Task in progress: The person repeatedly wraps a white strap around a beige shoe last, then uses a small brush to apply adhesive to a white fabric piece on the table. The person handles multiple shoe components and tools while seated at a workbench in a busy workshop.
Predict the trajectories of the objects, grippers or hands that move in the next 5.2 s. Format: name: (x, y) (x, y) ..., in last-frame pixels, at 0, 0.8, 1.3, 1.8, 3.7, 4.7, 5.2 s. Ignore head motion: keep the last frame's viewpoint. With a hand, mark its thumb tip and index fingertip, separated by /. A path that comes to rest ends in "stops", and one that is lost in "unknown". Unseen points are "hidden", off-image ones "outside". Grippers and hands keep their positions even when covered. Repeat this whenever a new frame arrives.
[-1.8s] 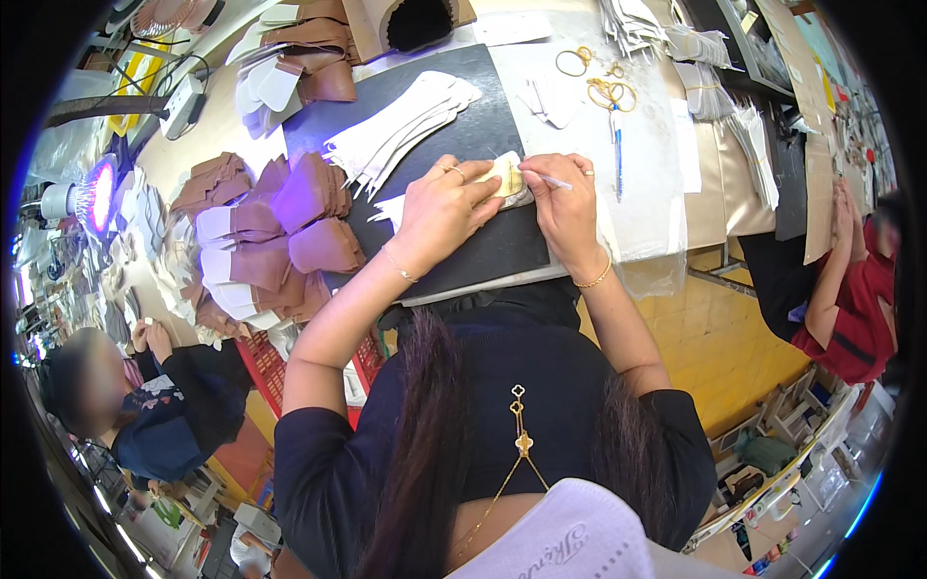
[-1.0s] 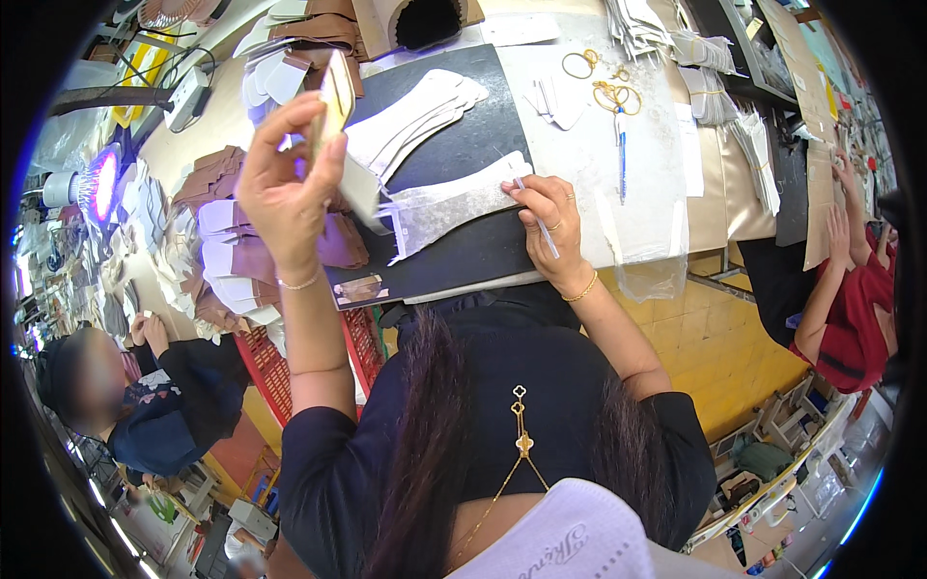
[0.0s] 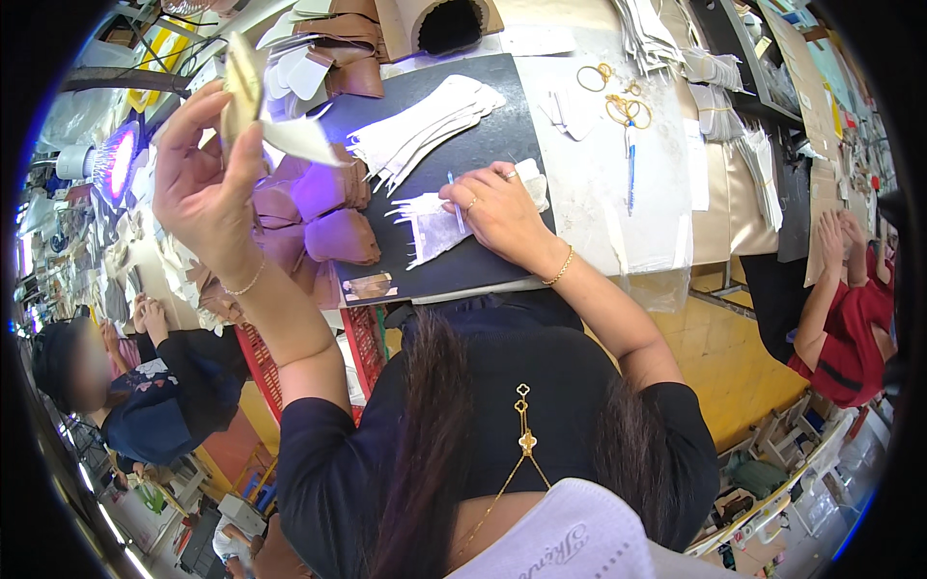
yellow slotted template: (240, 98) (495, 207) (503, 204) (503, 208) (452, 221) (467, 190) (509, 192)
thin white marking pen: (456, 203) (608, 197) (594, 210) (564, 224) (541, 239) (595, 212) (589, 228)
white fabric piece: (300, 140) (428, 124) (428, 124) (428, 124) (428, 124) hidden hidden
white fabric piece: (437, 221) (520, 176) (520, 176) (520, 176) (500, 195) (424, 118) (424, 118)
left hand: (256, 118)/(219, 91) (490, 203)/(493, 178) (501, 228)/(498, 204) (501, 226)/(500, 203) (475, 234)/(456, 194) (474, 197)/(466, 171) (508, 220)/(508, 198)
right hand: (454, 207)/(448, 197) (581, 172)/(571, 163) (567, 186)/(556, 179) (529, 213)/(525, 201) (521, 228)/(520, 209) (578, 199)/(571, 181) (564, 205)/(560, 188)

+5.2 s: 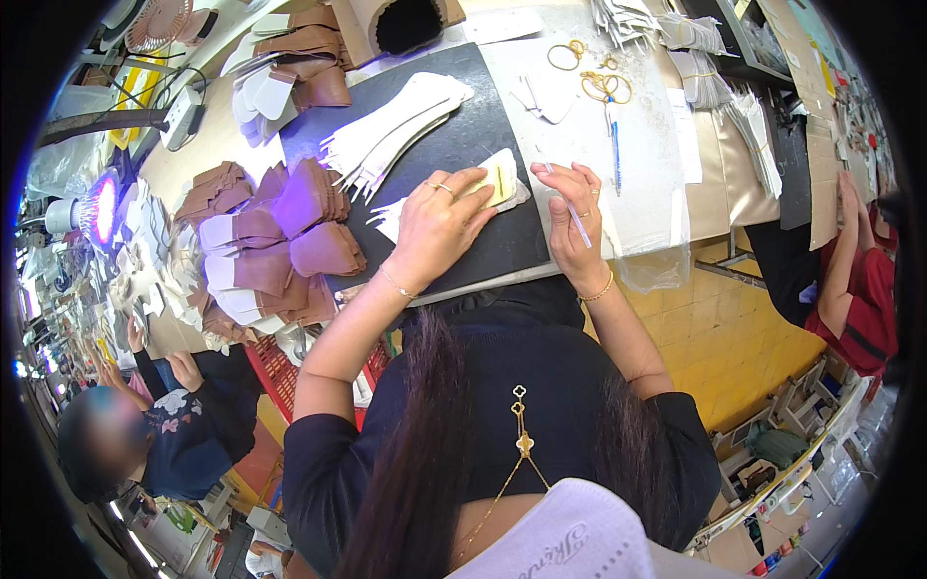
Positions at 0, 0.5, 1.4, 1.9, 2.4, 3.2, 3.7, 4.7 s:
yellow slotted template: (488, 185) (491, 186) (491, 186) (488, 183) (254, 136) (477, 218) (485, 203) (486, 201)
thin white marking pen: (574, 214) (571, 216) (549, 219) (569, 222) (516, 238) (583, 210) (585, 211) (534, 229)
white fabric piece: (391, 219) (391, 219) (391, 219) (397, 216) (295, 202) (361, 148) stops
left hand: (491, 214)/(488, 192) (493, 213)/(492, 192) (494, 208)/(494, 193) (489, 204)/(483, 177) (282, 153)/(247, 131) (467, 218)/(462, 203) (481, 228)/(477, 206) (480, 220)/(480, 198)
right hand: (545, 193)/(538, 176) (542, 193)/(536, 175) (518, 212)/(517, 209) (541, 199)/(533, 179) (496, 224)/(491, 201) (551, 184)/(537, 171) (553, 188)/(539, 174) (507, 216)/(503, 208)

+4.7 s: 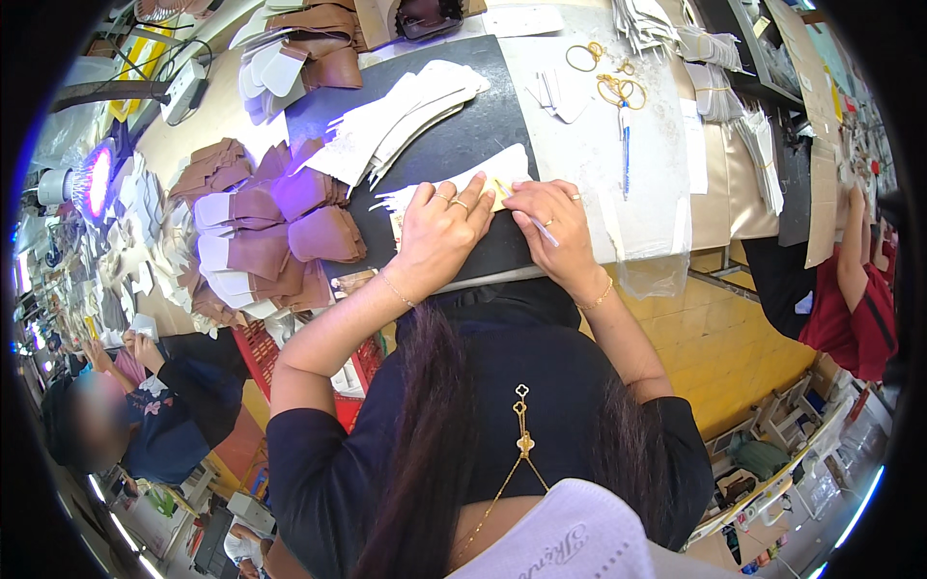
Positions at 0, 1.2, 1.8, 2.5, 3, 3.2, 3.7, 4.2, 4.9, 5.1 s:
yellow slotted template: (492, 195) (411, 90) (504, 181) (502, 179) (504, 180) (503, 180) (366, 84) (466, 180) (489, 198) (491, 198)
thin white marking pen: (540, 227) (588, 213) (599, 217) (546, 211) (535, 228) (563, 233) (538, 237) (595, 205) (437, 11) (440, 8)
white fabric piece: (494, 169) (440, 81) (371, 128) (371, 128) (371, 128) (371, 128) hidden hidden hidden hidden
white fabric piece: hidden (397, 199) (397, 199) (397, 199) (397, 199) (397, 199) (393, 63) (368, 124) stops
left hand: (486, 214)/(487, 192) (412, 100)/(410, 79) (494, 204)/(495, 186) (493, 202)/(498, 185) (495, 203)/(496, 184) (494, 200)/(496, 181) (379, 109)/(369, 80) (454, 169)/(458, 156) (486, 221)/(490, 194) (488, 220)/(491, 194)
right hand: (514, 211)/(511, 204) (561, 191)/(553, 169) (573, 190)/(560, 170) (520, 195)/(521, 183) (508, 221)/(509, 210) (531, 218)/(533, 200) (517, 217)/(515, 197) (574, 187)/(569, 166) (419, 49)/(429, 34) (428, 44)/(431, 32)

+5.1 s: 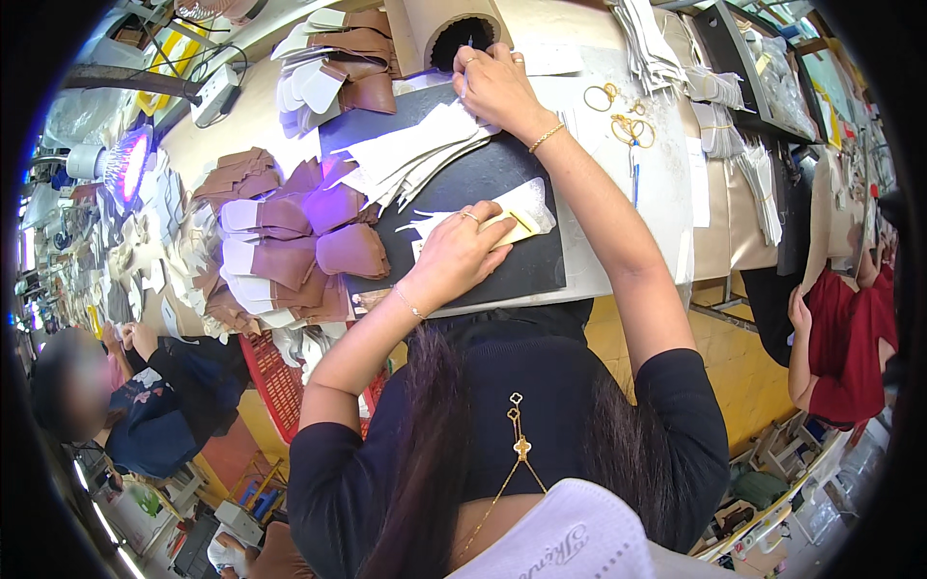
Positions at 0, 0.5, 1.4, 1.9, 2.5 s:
right hand: (457, 77)/(460, 65) (463, 61)/(460, 51) (483, 63)/(476, 51) (484, 67)/(474, 60) (479, 56)/(468, 47)

